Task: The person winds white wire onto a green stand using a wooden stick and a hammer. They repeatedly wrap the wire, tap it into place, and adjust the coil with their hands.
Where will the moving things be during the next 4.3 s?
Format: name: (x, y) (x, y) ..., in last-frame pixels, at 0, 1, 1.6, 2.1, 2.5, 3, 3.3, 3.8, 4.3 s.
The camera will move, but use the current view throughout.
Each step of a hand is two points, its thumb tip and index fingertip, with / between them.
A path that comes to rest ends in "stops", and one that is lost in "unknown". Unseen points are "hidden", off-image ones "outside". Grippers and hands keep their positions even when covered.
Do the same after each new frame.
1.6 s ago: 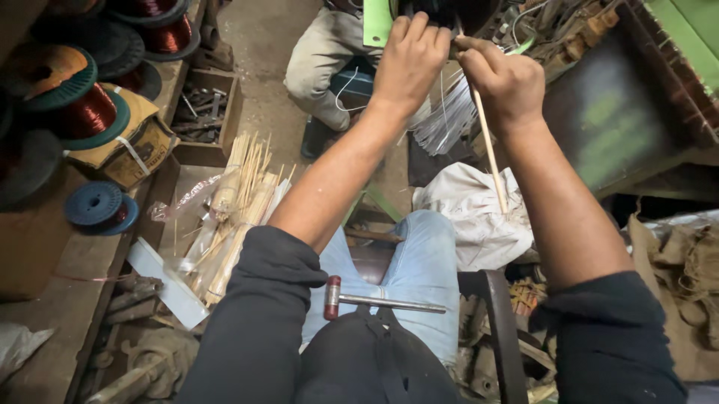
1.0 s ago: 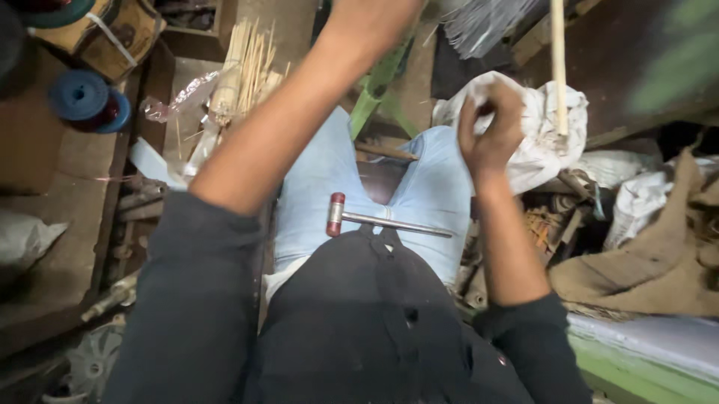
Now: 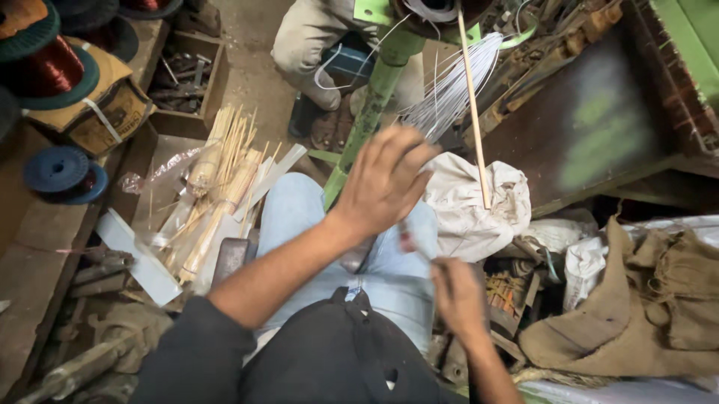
red-tipped hammer with metal handle: (419, 252) (495, 295) (523, 253) (531, 298) (510, 218) (508, 211) (468, 248) (400, 325) (398, 322)
thin wooden stick: (473, 107) (479, 93) (490, 98) (489, 94) (480, 80) (479, 79) (480, 94) stops
left hand: (424, 174)/(429, 148) (513, 165)/(518, 158) (526, 169)/(526, 166) (523, 169)/(526, 163) (518, 162)/(520, 154) (517, 160)/(516, 152) (499, 102)/(508, 82) (483, 29)/(463, 9) (482, 22)/(467, 8)
right hand: (435, 272)/(438, 260) (481, 252)/(499, 245) (517, 260)/(514, 256) (512, 248)/(513, 249) (506, 239)/(517, 220) (512, 238)/(519, 220) (475, 265)/(474, 256) (418, 346)/(413, 329) (414, 343)/(410, 327)

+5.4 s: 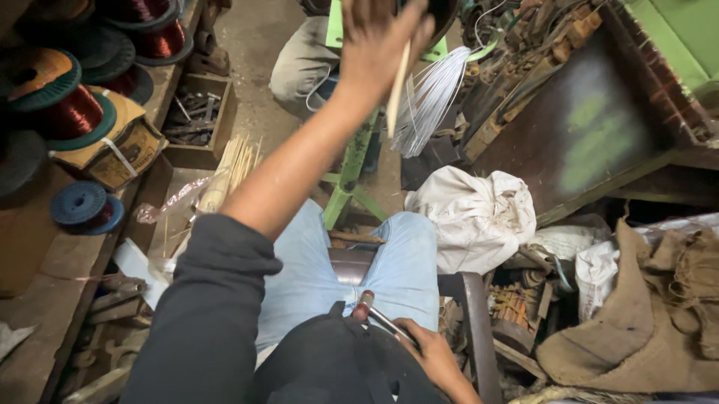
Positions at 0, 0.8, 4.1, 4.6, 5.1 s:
red-tipped hammer with metal handle: (382, 320) (402, 45) (397, 242) (408, 230) (464, 222)
thin wooden stick: (398, 84) (329, 20) hidden hidden (342, 256)
cylindrical motor housing on green swivel plate: (410, 9) (410, 9) hidden outside (389, 19)
left hand: (431, 22)/outside (339, 54)/(317, 13) unknown
right hand: (398, 338)/(396, 324) (411, 90)/(426, 56) (400, 270)/(402, 247) (409, 255)/(413, 233) (453, 248)/(467, 230)

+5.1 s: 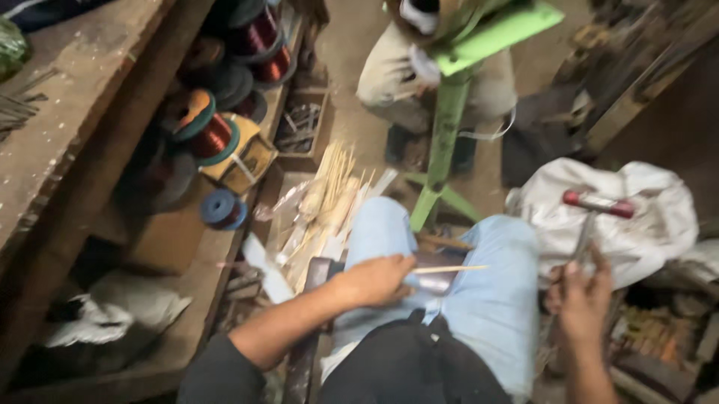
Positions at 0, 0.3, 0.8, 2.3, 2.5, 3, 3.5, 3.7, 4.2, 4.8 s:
red-tipped hammer with metal handle: (586, 233) (577, 220) (548, 177) (516, 22) (536, 22) (469, 35) (464, 41) (506, 24) (472, 23) (479, 60)
thin wooden stick: (433, 269) (402, 325) stops
cylindrical motor housing on green swivel plate: (466, 13) (466, 13) outside (473, 10) (476, 9) (481, 7) (480, 1) outside (481, 0) outside
left hand: (408, 284)/(407, 264) (397, 285)/(402, 263) (453, 54)/(451, 11) (435, 6)/(428, 1) (434, 10)/(431, 4) (432, 16)/outside (436, 17)/outside (436, 16)/outside (436, 19)/outside (431, 20)/outside
right hand: (570, 265)/(591, 243) (579, 264)/(596, 231) (561, 221)/(577, 182) (535, 99)/(525, 46) (559, 86)/(574, 40) (488, 99)/(498, 61) (489, 98)/(507, 62) (491, 91)/(510, 53) (543, 93)/(518, 42) (523, 125)/(508, 78)

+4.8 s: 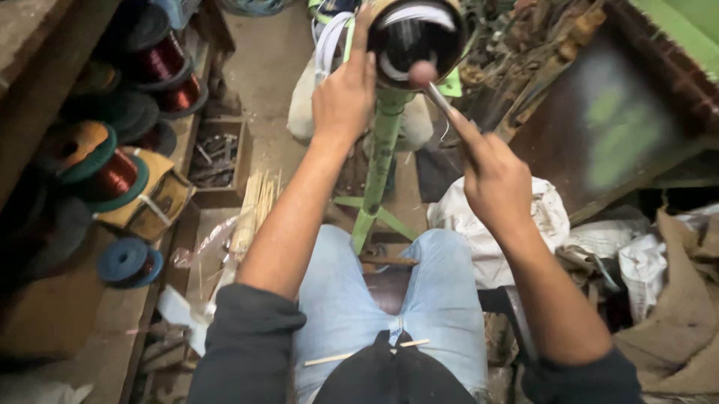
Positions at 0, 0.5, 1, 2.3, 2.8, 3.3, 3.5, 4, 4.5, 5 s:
red-tipped hammer with metal handle: (438, 99) (459, 297) (454, 316) stops
cylindrical motor housing on green swivel plate: (416, 34) (402, 41) (418, 22) (410, 50) (405, 44) (420, 47) (421, 47) (419, 47) (411, 57) (411, 57)
left hand: (373, 59)/(359, 14) (355, 49)/(340, 8) outside (393, 101)/(396, 69) (387, 95)/(398, 68) (417, 96)/(421, 72) (426, 95)/(426, 76) (427, 96)/(421, 79) (359, 170)/(366, 149) (287, 203)/(283, 200)
right hand: (464, 151)/(452, 113) (492, 337)/(471, 304) (464, 279)/(468, 264) (444, 260)/(441, 253) (442, 263)/(439, 256) (445, 259)/(443, 252) (449, 258)/(446, 250) (452, 251)/(449, 243) (478, 219)/(480, 216) (468, 223)/(471, 223)

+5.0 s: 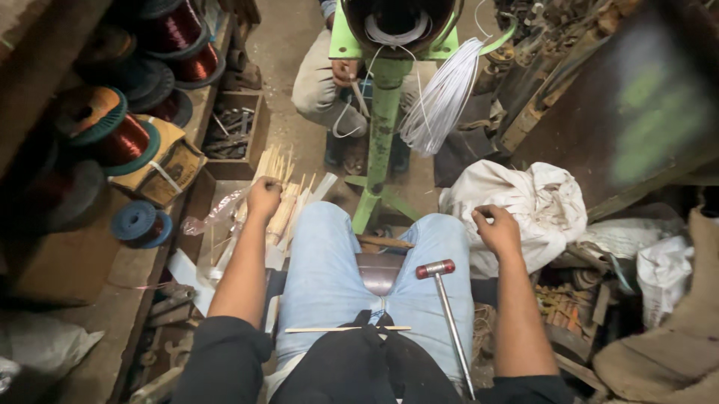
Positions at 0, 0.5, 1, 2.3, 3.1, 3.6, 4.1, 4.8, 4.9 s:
left hand: (285, 177)/(282, 174) (309, 181)/(305, 179) (308, 183)/(303, 180) (307, 184)/(304, 183) (309, 185)/(306, 186) (308, 185)/(304, 185) (311, 181)/(308, 178) (433, 54)/(411, 44) (436, 42)/(415, 39)
right hand: (471, 210)/(476, 210) (469, 213)/(473, 211) (469, 213)/(473, 212) (469, 216)/(472, 213) (468, 217)/(472, 214) (465, 217)/(470, 213) (465, 216)/(469, 213) (456, 215)/(461, 210) (454, 214)/(459, 209)

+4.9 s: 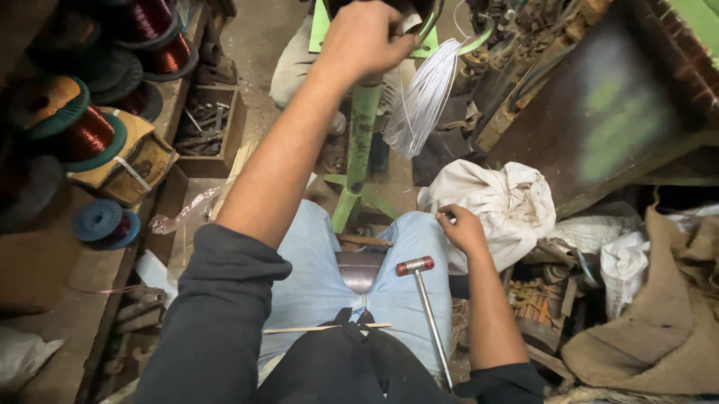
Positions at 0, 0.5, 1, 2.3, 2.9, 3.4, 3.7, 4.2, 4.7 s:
coil of white wire: hidden hidden hidden (459, 106) (461, 112) (464, 105) (510, 77) (463, 181) (355, 234)
left hand: (418, 40)/(398, 36) (417, 27)/(394, 31) (416, 39)/(389, 45) (383, 249)/(375, 245) (385, 252)/(374, 248) (386, 252)/(377, 247) (387, 255)/(381, 248) (398, 277)/(410, 259) (288, 200)/(324, 214)
right hand: (433, 212)/(438, 207) (438, 196)/(451, 177) (489, 74)/(545, 25) (478, 57)/(481, 39) (467, 71)/(489, 42) (485, 69)/(489, 50) (505, 13)/outside (527, 176)/(512, 173) (388, 297)/(380, 303)

